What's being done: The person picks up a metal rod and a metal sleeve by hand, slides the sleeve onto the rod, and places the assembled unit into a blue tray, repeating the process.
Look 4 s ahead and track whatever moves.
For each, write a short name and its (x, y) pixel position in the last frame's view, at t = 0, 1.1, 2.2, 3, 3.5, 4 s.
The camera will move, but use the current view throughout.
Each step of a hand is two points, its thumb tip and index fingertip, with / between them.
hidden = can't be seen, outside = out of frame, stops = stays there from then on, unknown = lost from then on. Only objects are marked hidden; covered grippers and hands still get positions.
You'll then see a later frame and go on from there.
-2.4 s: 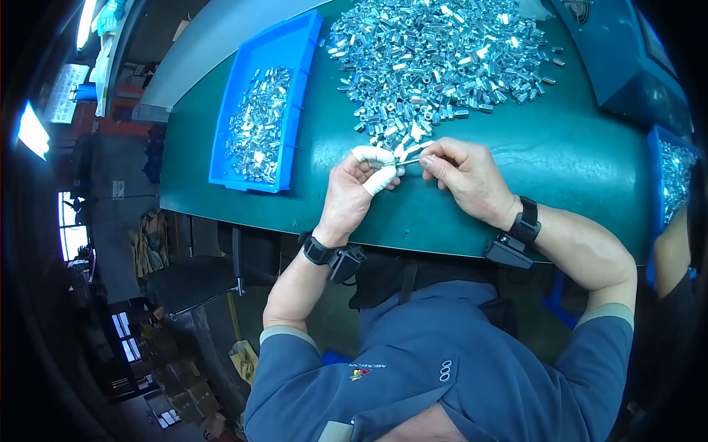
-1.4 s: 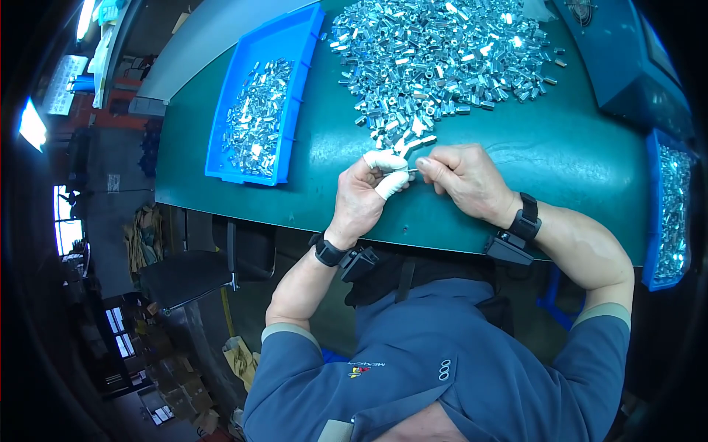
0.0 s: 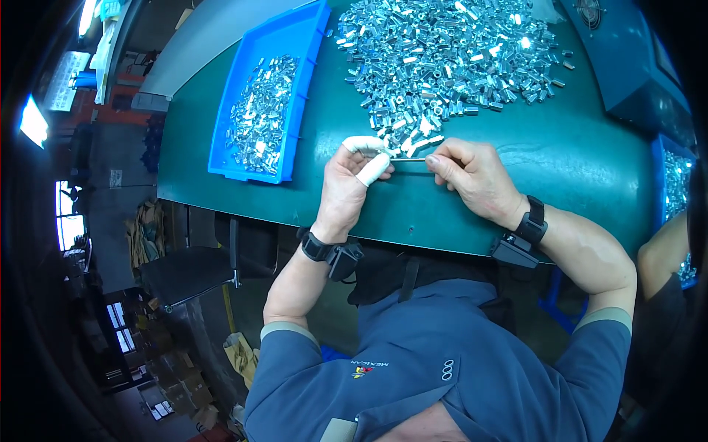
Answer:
thin metal rod: (409, 160) (417, 167) (415, 141) (433, 156) (439, 170) (439, 170)
small metal sleeve: (387, 154) (412, 167) hidden hidden hidden hidden
small metal sleeve: hidden hidden (391, 145) (408, 159) (422, 173) (424, 174)
left hand: (385, 157)/(381, 142) (409, 172)/(406, 159) (386, 154)/(385, 138) (408, 169)/(403, 157) (421, 182)/(417, 173) (423, 181)/(416, 173)
right hand: (428, 161)/(431, 171) (425, 163)/(435, 186) (434, 145)/(431, 153) (447, 157)/(448, 166) (446, 169)/(450, 178) (446, 169)/(449, 171)

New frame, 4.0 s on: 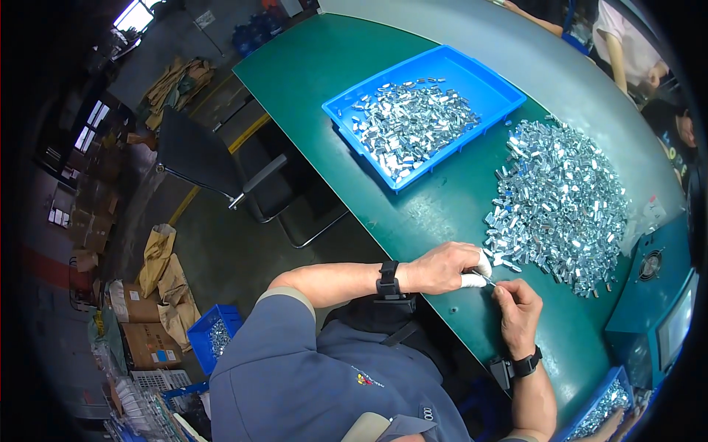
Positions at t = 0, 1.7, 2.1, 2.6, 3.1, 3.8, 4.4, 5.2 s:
thin metal rod: (492, 284) (489, 264) (488, 267) (488, 270) (488, 272) (486, 279) (488, 279) (490, 284)
small metal sleeve: hidden (474, 245) (476, 258) (479, 263) (478, 265) (477, 272) (483, 276) (482, 280)
left hand: (483, 284)/(482, 274) (467, 247)/(471, 239) (470, 261)/(476, 253) (472, 265)/(479, 259) (472, 268)/(479, 259) (473, 277)/(478, 267) (480, 280)/(483, 270) (476, 282)/(481, 275)
right hand: (498, 288)/(498, 290) (503, 274)/(497, 279) (500, 277)/(500, 279) (498, 277)/(495, 285) (497, 280)/(495, 281) (497, 281)/(489, 295) (491, 284)/(492, 280) (500, 280)/(491, 299)

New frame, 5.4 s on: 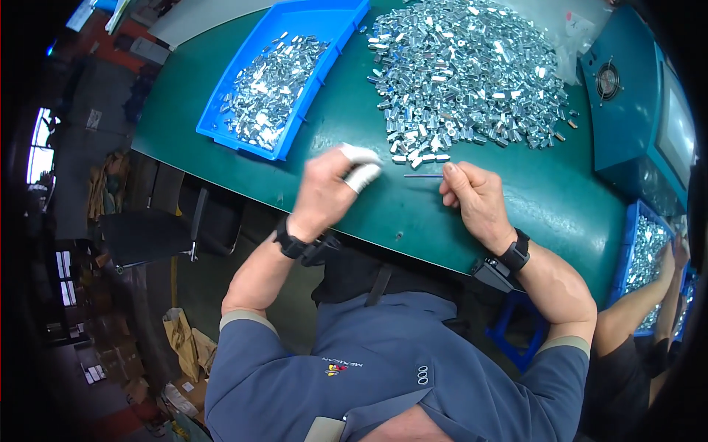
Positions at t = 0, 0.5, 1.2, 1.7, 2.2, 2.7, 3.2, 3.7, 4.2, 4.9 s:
thin metal rod: (425, 176) (420, 174) (425, 158) (426, 168) (424, 186) (424, 184) (425, 191) (415, 179) (420, 169) (420, 170)
small metal sleeve: hidden hidden (398, 157) (408, 165) (417, 187) (414, 183) (416, 190) (378, 173) hidden hidden
left hand: (373, 169)/(372, 158) (370, 115)/(370, 100) (390, 164)/(396, 154) (402, 175)/(408, 160) (413, 192)/(413, 181) (413, 191)/(413, 178) (416, 197)/(414, 187) (371, 173)/(370, 167) (380, 167)/(387, 150) (393, 177)/(393, 168)
right hand: (445, 167)/(442, 193) (441, 167)/(438, 191) (445, 163)/(439, 174) (442, 172)/(435, 173) (431, 183)/(434, 197) (432, 184)/(433, 187) (434, 182)/(440, 195) (438, 174)/(439, 181) (442, 168)/(441, 172) (439, 170)/(439, 175)

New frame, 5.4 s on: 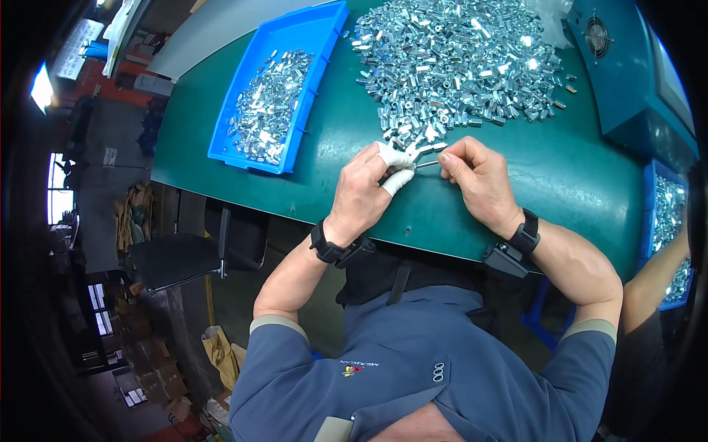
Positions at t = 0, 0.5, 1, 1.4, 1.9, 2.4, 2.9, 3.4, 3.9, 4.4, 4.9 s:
thin metal rod: (427, 164) (423, 170) (431, 170) (424, 167) (444, 137) (438, 141) (419, 160) (419, 170) (422, 178) (424, 165) (417, 162)
small metal sleeve: hidden hidden hidden hidden hidden (405, 131) (398, 148) (405, 171) (415, 178) hidden hidden
left hand: (405, 174)/(407, 162) (408, 180)/(406, 170) (423, 179)/(421, 169) (397, 178)/(395, 167) (395, 154)/(400, 133) (397, 151)/(403, 143) (392, 155)/(395, 140) (403, 177)/(402, 164) (412, 183)/(410, 174) (312, 133)/(304, 122) (355, 153)/(355, 140)
right hand: (442, 157)/(443, 163) (436, 162)/(443, 171) (435, 159)/(447, 182) (442, 150)/(448, 181) (471, 127)/(458, 156) (464, 130)/(453, 156) (438, 155)/(437, 163) (433, 169)/(433, 172) (429, 176)/(436, 186) (443, 154)/(446, 179) (436, 158)/(437, 176)

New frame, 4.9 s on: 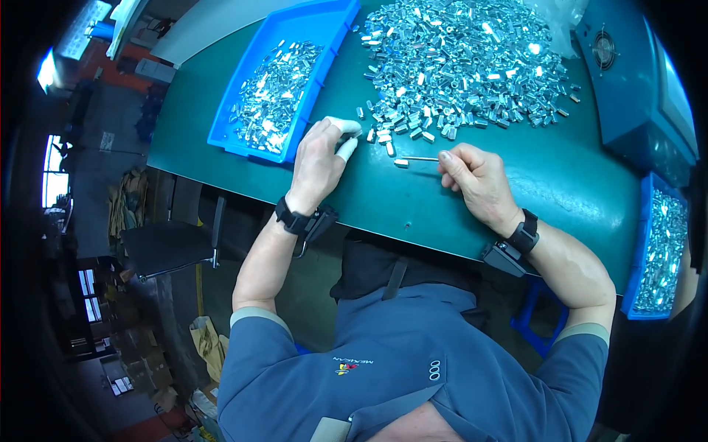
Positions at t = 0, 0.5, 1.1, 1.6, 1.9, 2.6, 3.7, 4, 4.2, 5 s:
thin metal rod: (420, 158) (422, 168) (422, 174) (423, 161) (418, 163) (422, 158) (427, 186) (428, 188) (430, 189) (423, 171)
small metal sleeve: (357, 135) (408, 168) (413, 175) hidden hidden hidden hidden hidden hidden hidden
small metal sleeve: (360, 113) (360, 113) (360, 113) (360, 113) (358, 112) (404, 158) (417, 189) (418, 190) (417, 189) hidden
left hand: (358, 146)/(359, 133) (402, 176)/(409, 162) (413, 180)/(412, 168) (286, 104)/(279, 92) (359, 120)/(351, 112) (394, 164)/(401, 153) (419, 195)/(419, 184) (419, 196)/(418, 187) (420, 197)/(417, 188) (295, 113)/(288, 98)
right hand: (440, 155)/(440, 173) (435, 168)/(433, 171) (432, 169)/(435, 181) (442, 150)/(443, 178) (439, 154)/(442, 179) (440, 156)/(438, 164) (430, 186)/(436, 195) (434, 189)/(437, 188) (435, 185)/(445, 194) (442, 159)/(446, 181)

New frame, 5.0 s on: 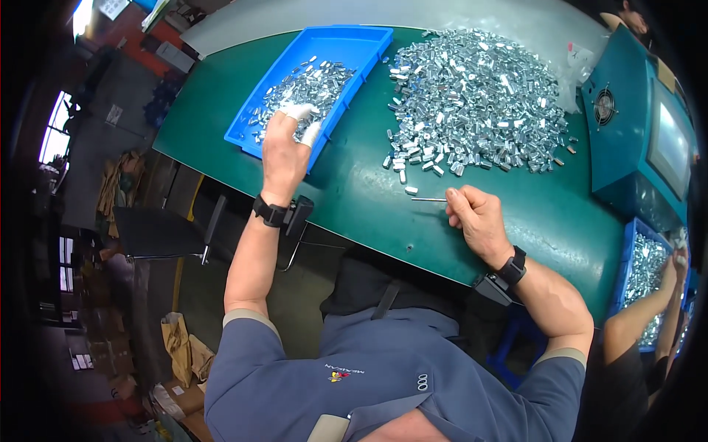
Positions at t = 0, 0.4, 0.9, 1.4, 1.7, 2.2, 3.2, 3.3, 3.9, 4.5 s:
small metal sleeve: (387, 161) (382, 162) (404, 188) (408, 197) (415, 207) (417, 206) hidden hidden hidden hidden
left hand: (320, 127)/(317, 112) (381, 168)/(386, 154) (399, 193)/(397, 178) (403, 204)/(405, 190) (410, 212)/(411, 199) (414, 213)/(413, 201) (279, 121)/(287, 108) (275, 120)/(283, 106) (325, 98)/(331, 81) (376, 172)/(382, 154)
right hand: (448, 192)/(448, 212) (444, 194)/(445, 213) (441, 197)/(440, 204) (439, 204)/(437, 212) (433, 214)/(433, 216) (431, 214)/(433, 218) (437, 201)/(436, 215) (437, 201)/(436, 215) (438, 208)/(437, 219) (444, 197)/(438, 206)

